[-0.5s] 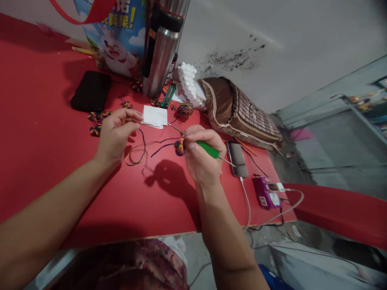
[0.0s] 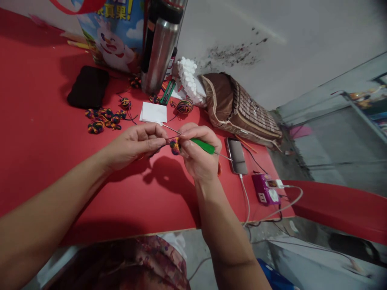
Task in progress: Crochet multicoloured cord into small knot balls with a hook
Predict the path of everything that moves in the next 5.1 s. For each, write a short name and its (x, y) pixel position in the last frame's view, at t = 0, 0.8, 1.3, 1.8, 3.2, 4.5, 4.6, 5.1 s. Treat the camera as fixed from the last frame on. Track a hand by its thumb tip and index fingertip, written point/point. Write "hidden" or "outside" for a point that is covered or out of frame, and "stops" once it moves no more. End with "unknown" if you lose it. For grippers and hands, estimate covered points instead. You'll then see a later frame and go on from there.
green-handled crochet hook: (201, 145) (186, 149) (186, 145) (181, 145) (178, 146) (187, 143) (188, 143) (175, 150)
multicoloured crocheted knot ball with cord tail: (175, 146) (161, 138) (160, 135) (157, 133) (155, 137) (141, 132) (144, 134) (152, 138)
left hand: (174, 141)/(165, 146) (166, 124)/(163, 118) (170, 138)/(163, 119) (169, 135)/(163, 119) (165, 134)/(160, 113) (151, 128)/(152, 109) (153, 130)/(154, 108) (161, 132)/(157, 109)
right hand: (181, 140)/(180, 139) (172, 136)/(165, 135) (168, 135)/(165, 132) (165, 137)/(162, 134) (169, 136)/(162, 129) (181, 136)/(174, 132) (182, 135)/(174, 133) (167, 141)/(162, 131)

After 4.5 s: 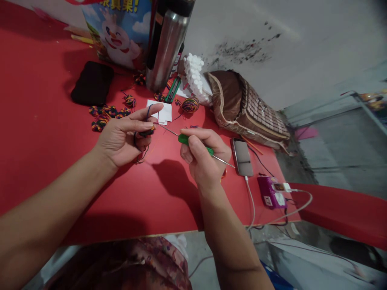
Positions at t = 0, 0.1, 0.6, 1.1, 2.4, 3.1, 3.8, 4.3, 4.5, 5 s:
green-handled crochet hook: (195, 144) (196, 144) (182, 151) (183, 150) (191, 147) (194, 144) (191, 145) (180, 151) (183, 148) (183, 149)
multicoloured crocheted knot ball with cord tail: (146, 131) (149, 133) (158, 137) (157, 137) (142, 131) (153, 135) (154, 137) (158, 140) (158, 142) (150, 137)
left hand: (157, 127)/(159, 107) (159, 129)/(160, 106) (168, 131)/(163, 107) (168, 131)/(164, 105) (151, 123)/(158, 107) (165, 135)/(165, 105) (167, 128)/(163, 102) (168, 130)/(166, 109) (171, 132)/(169, 108) (164, 129)/(162, 105)
right hand: (189, 136)/(181, 132) (190, 135)/(181, 133) (174, 142)/(168, 131) (174, 141)/(167, 129) (184, 140)/(176, 132) (191, 133)/(182, 131) (187, 135)/(179, 129) (170, 145)/(165, 132) (175, 141)/(167, 132) (178, 143)/(170, 129)

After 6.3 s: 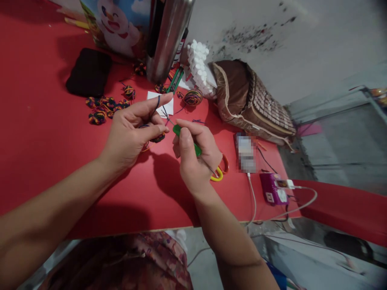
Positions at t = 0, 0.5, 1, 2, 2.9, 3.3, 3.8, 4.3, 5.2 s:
green-handled crochet hook: (187, 141) (185, 144) (194, 142) (194, 134) (181, 144) (194, 140) (193, 134) (182, 143) (200, 140)
multicoloured crocheted knot ball with cord tail: (157, 136) (144, 130) (134, 127) (158, 137) (158, 139) (144, 133) (153, 137) (160, 140) (137, 135)
left hand: (173, 128)/(172, 97) (157, 121)/(160, 97) (144, 118)/(156, 94) (172, 130)/(173, 100) (172, 123)/(167, 99) (158, 118)/(161, 96) (163, 123)/(167, 96) (170, 124)/(168, 100) (148, 126)/(165, 107)
right hand: (182, 132)/(174, 123) (181, 139)/(171, 125) (188, 131)/(178, 127) (191, 123)/(182, 121) (171, 139)/(163, 125) (187, 130)/(178, 125) (193, 122)/(183, 122) (176, 138)/(169, 124) (194, 125)/(184, 128)

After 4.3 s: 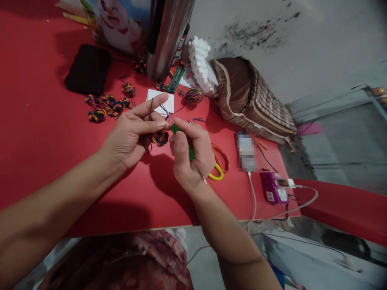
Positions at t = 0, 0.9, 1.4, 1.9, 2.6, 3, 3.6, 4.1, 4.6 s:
green-handled crochet hook: (183, 141) (201, 138) (201, 139) (202, 138) (198, 138) (203, 137) (190, 134) (195, 134) (190, 140)
multicoloured crocheted knot ball with cord tail: (160, 138) (137, 133) (136, 132) (143, 135) (146, 140) (143, 138) (153, 144) (166, 133) (160, 136)
left hand: (170, 122)/(169, 97) (149, 123)/(166, 104) (151, 124)/(165, 103) (154, 124)/(169, 101) (159, 130)/(171, 100) (153, 127)/(169, 101) (169, 133)/(178, 106) (175, 126)/(174, 102) (176, 123)/(171, 95)
right hand: (176, 136)/(170, 122) (195, 123)/(185, 126) (194, 123)/(185, 129) (196, 121)/(187, 125) (194, 122)/(184, 124) (198, 122)/(188, 125) (191, 121)/(181, 124) (193, 119)/(184, 122) (187, 125)/(177, 122)

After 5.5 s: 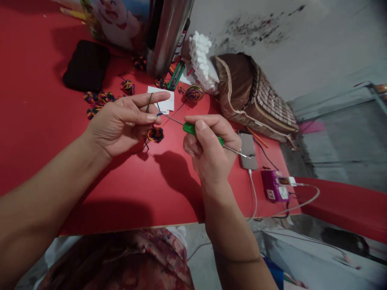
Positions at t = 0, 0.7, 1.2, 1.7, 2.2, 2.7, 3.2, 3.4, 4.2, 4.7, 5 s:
green-handled crochet hook: (203, 135) (202, 133) (207, 137) (204, 136) (198, 140) (199, 138) (205, 139) (204, 138) (205, 141) (204, 138) (192, 140)
multicoloured crocheted knot ball with cord tail: (155, 135) (155, 139) (152, 141) (151, 143) (159, 139) (156, 137) (151, 141) (149, 143) (152, 142) (155, 141) (156, 136)
left hand: (161, 118)/(168, 96) (161, 123)/(172, 100) (157, 122)/(169, 103) (155, 125)/(173, 107) (170, 128)/(174, 91) (165, 125)/(170, 89) unknown
right hand: (198, 117)/(188, 121) (198, 114)/(189, 122) (200, 115)/(192, 127) (198, 118)/(190, 128) (190, 126)/(181, 124) (193, 124)/(182, 123) (195, 123)/(185, 128) (195, 122)/(185, 128) (196, 123)/(184, 129) (193, 125)/(182, 126) (185, 128)/(177, 121)

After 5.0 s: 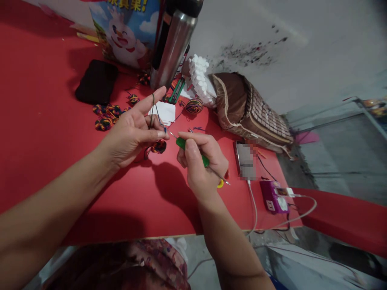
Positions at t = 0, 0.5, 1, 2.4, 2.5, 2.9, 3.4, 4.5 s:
green-handled crochet hook: (193, 152) (194, 153) (188, 152) (189, 151) (190, 150) (197, 149) (201, 150) (197, 144)
multicoloured crocheted knot ball with cord tail: (159, 147) (160, 146) (169, 153) (164, 152) (162, 150) (159, 147) (156, 149) (161, 146)
left hand: (172, 136)/(164, 89) (175, 138)/(164, 89) (177, 142)/(170, 103) (171, 141)/(175, 104) (168, 138)/(173, 102) (161, 133)/(168, 100) (156, 134)/(170, 106) (174, 132)/(174, 101)
right hand: (187, 141)/(179, 135) (186, 140)/(176, 138) (180, 143)/(173, 135) (176, 148)/(175, 132) (179, 146)/(179, 134) (187, 143)/(183, 135) (194, 140)/(189, 139) (193, 131)/(185, 133)

